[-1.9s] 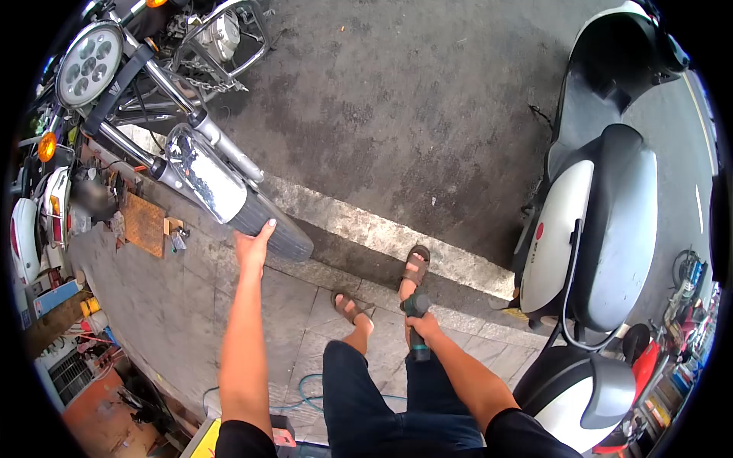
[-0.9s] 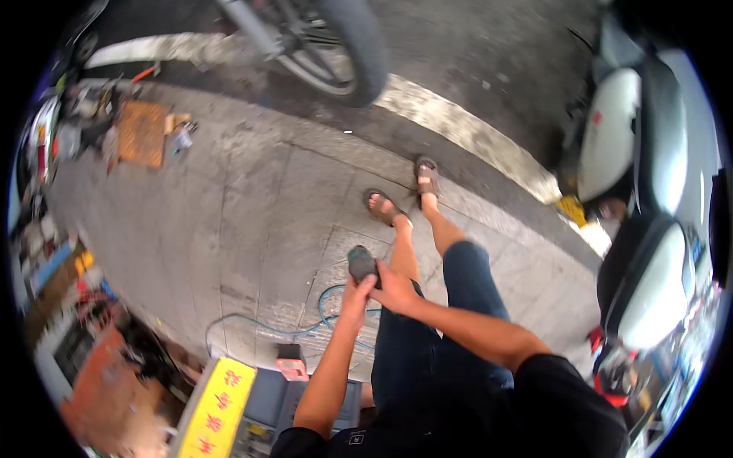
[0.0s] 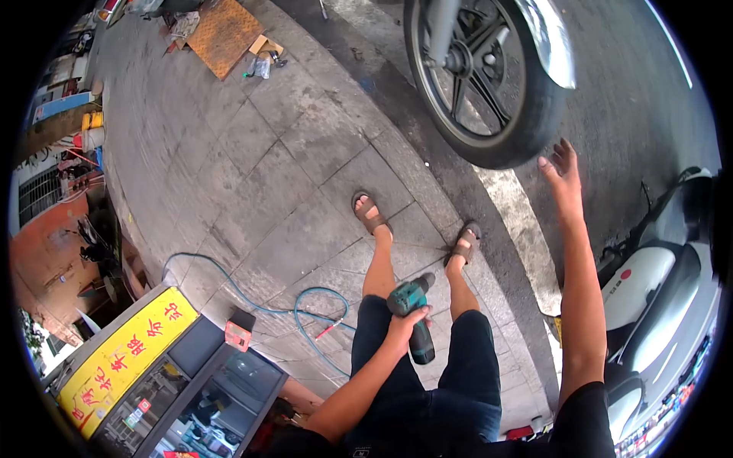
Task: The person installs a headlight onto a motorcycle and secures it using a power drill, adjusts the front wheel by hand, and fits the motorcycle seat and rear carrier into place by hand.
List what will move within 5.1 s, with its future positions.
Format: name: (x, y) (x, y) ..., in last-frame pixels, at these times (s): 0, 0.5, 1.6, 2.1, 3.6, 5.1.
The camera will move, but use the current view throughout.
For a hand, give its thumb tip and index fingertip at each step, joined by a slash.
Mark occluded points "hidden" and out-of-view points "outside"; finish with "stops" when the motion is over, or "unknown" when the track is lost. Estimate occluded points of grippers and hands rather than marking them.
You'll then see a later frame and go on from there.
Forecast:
green cordless drill: (412, 311) (317, 270) (291, 271) (320, 288) (392, 277) (250, 229)
motorcycle front wheel with chrome fender: (481, 66) (466, 57) (437, 48) (432, 58) (471, 58) (471, 58)
left hand: (425, 309)/(423, 301) (323, 266)/(329, 264) (297, 266)/(301, 265) (324, 278)/(327, 279) (405, 287)/(396, 279) (268, 238)/(263, 233)
right hand: (541, 158)/(561, 140) (497, 127)/(536, 139) (344, 100)/(382, 89) (397, 127)/(432, 110) (504, 334)/(501, 332) (378, 392)/(377, 388)

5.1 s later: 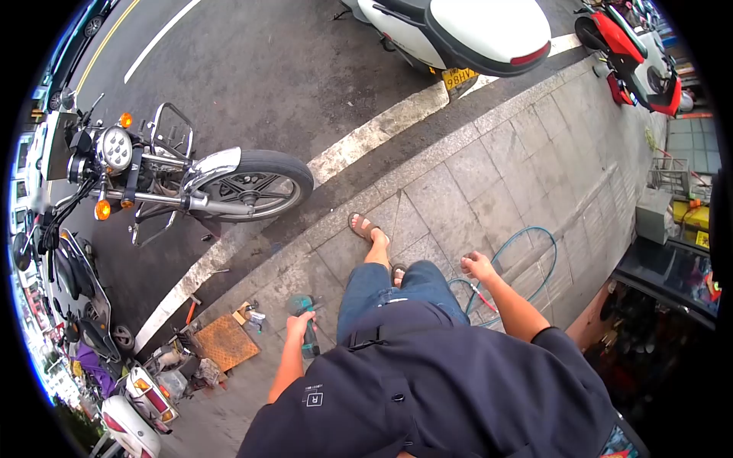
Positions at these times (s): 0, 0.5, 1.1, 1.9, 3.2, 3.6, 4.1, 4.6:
green cordless drill: (306, 321) (330, 358) (320, 400) (314, 440) (224, 385) (225, 384) (219, 385) (203, 373)
left hand: (312, 312)/(312, 315) (337, 354)/(333, 355) (328, 394)/(326, 395) (321, 436)/(322, 436) (223, 378)/(228, 378) (225, 377)/(228, 377) (220, 379)/(224, 381) (205, 366)/(208, 368)
right hand: (461, 259)/(462, 260) (484, 351)/(479, 353) (470, 350)/(469, 347) (413, 365)/(416, 360) (212, 331)/(223, 323) (222, 341)/(233, 335) (221, 329)/(231, 321) (218, 279)/(225, 275)

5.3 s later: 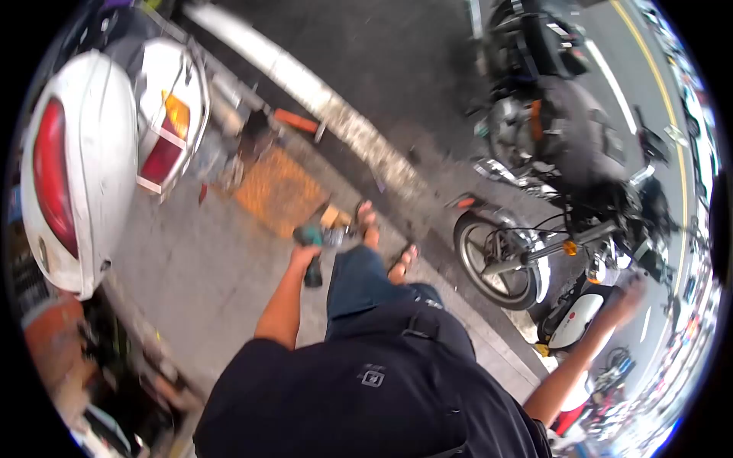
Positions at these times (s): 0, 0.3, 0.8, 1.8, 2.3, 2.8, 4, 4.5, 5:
green cordless drill: (310, 248) (321, 246) (326, 235) (337, 256) stops
left hand: (318, 250)/(315, 247) (325, 244)/(323, 246) (326, 233)/(326, 239) (344, 260)/(343, 266) (337, 132)/(337, 135) (383, 39)/(379, 44) (559, 32)/(565, 37) (557, 43)/(565, 48) (555, 40)/(564, 47)
right hand: (622, 285)/(630, 277) (673, 210)/(680, 209) (673, 180)/(685, 184) (679, 221)/(688, 221) (670, 239)/(665, 238) (658, 268)/(656, 260) (553, 34)/(552, 39) (513, 57)/(512, 65) (508, 62)/(508, 71)

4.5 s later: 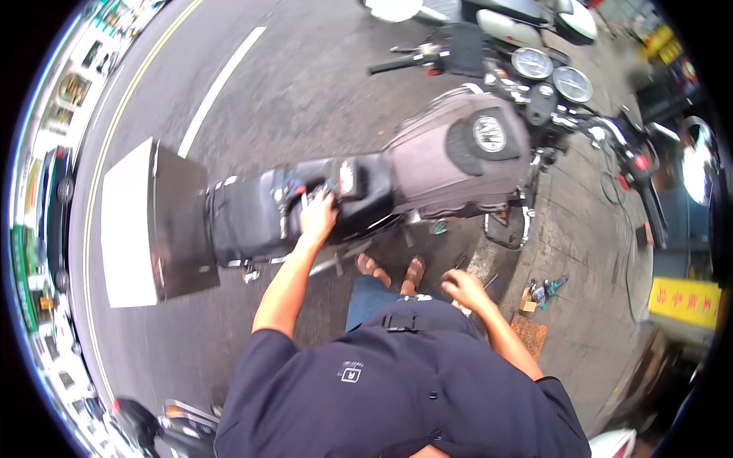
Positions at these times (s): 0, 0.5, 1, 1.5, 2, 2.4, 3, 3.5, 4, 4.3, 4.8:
small ignition key: hidden hidden (343, 209) (340, 219) (330, 219) (377, 198) (490, 150) (551, 94) (546, 90) hidden hidden
left hand: (337, 212)/(332, 197) (336, 218)/(338, 202) (336, 217)/(339, 204) (333, 218)/(336, 207) (325, 217)/(329, 211) (344, 209)/(344, 210) (348, 136)/(351, 139) (271, 177)/(275, 177) (273, 177)/(278, 177) (279, 201)/(266, 185) (284, 200)/(272, 184)
right hand: (446, 285)/(447, 277) (451, 285)/(454, 278) (405, 263)/(408, 257) (402, 272)/(405, 267) (391, 253)/(394, 248) (370, 239)/(376, 226) (488, 148)/(492, 160) (550, 91)/(561, 101) (541, 89)/(555, 90) (443, 107)/(451, 98) (315, 180)/(311, 168)

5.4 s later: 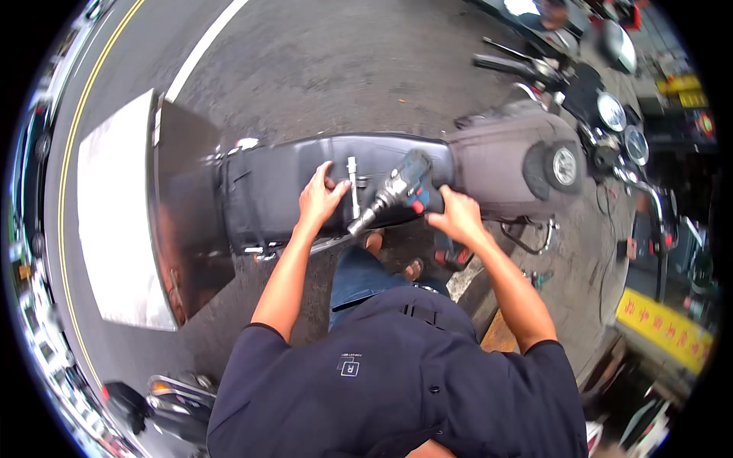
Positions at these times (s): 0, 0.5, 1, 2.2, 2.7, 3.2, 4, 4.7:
blue and red impact wrench: (418, 197) (451, 316) (445, 314) (451, 298) stops
metal socket wrench bits: (355, 187) (359, 193) (428, 290) (443, 270) stops
left hand: (348, 184)/(331, 164) (372, 188)/(368, 168) (432, 291)/(434, 282) (422, 270)/(420, 264) (276, 232)/(264, 223) (245, 193)/(237, 187) (247, 182)/(235, 183) (241, 171)/(239, 166)
right hand: (432, 218)/(445, 200) (451, 329)/(458, 326) (441, 317)/(439, 322) (432, 298)/(430, 300) (465, 301)/(464, 301) (454, 248)/(452, 244) (483, 317)/(482, 317) (472, 273)/(470, 271)

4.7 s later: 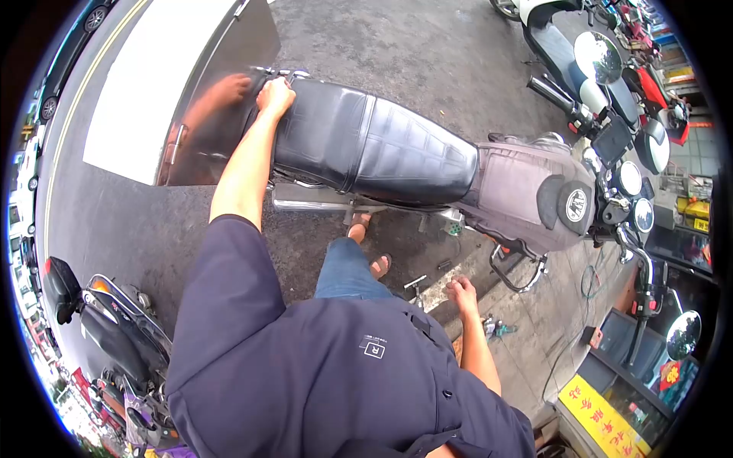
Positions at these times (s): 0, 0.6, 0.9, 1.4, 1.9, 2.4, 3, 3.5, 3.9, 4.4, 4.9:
black seat strap: (360, 143) (360, 143) (360, 143) (360, 143) (360, 143) (360, 143) (361, 142) (355, 138) (345, 129) (358, 141) (358, 141)
left hand: (284, 89)/(285, 86) (435, 294)/(443, 290) (399, 312)/(405, 301) (321, 267)/(318, 258) (364, 125)/(363, 110) (372, 100)/(364, 96) (379, 103)/(368, 102) (376, 100)/(366, 96) (384, 63)/(385, 67) (292, 194)/(297, 198) (288, 171)/(305, 176)
right hand: (453, 281)/(451, 279) (446, 282)/(436, 279) (438, 310)/(432, 307) (445, 323)/(443, 320) (439, 289)/(436, 289) (423, 173)/(425, 166) (374, 119)/(384, 101) (377, 118)/(386, 100) (376, 120)/(385, 100) (372, 119)/(380, 99) (398, 102)/(403, 101)

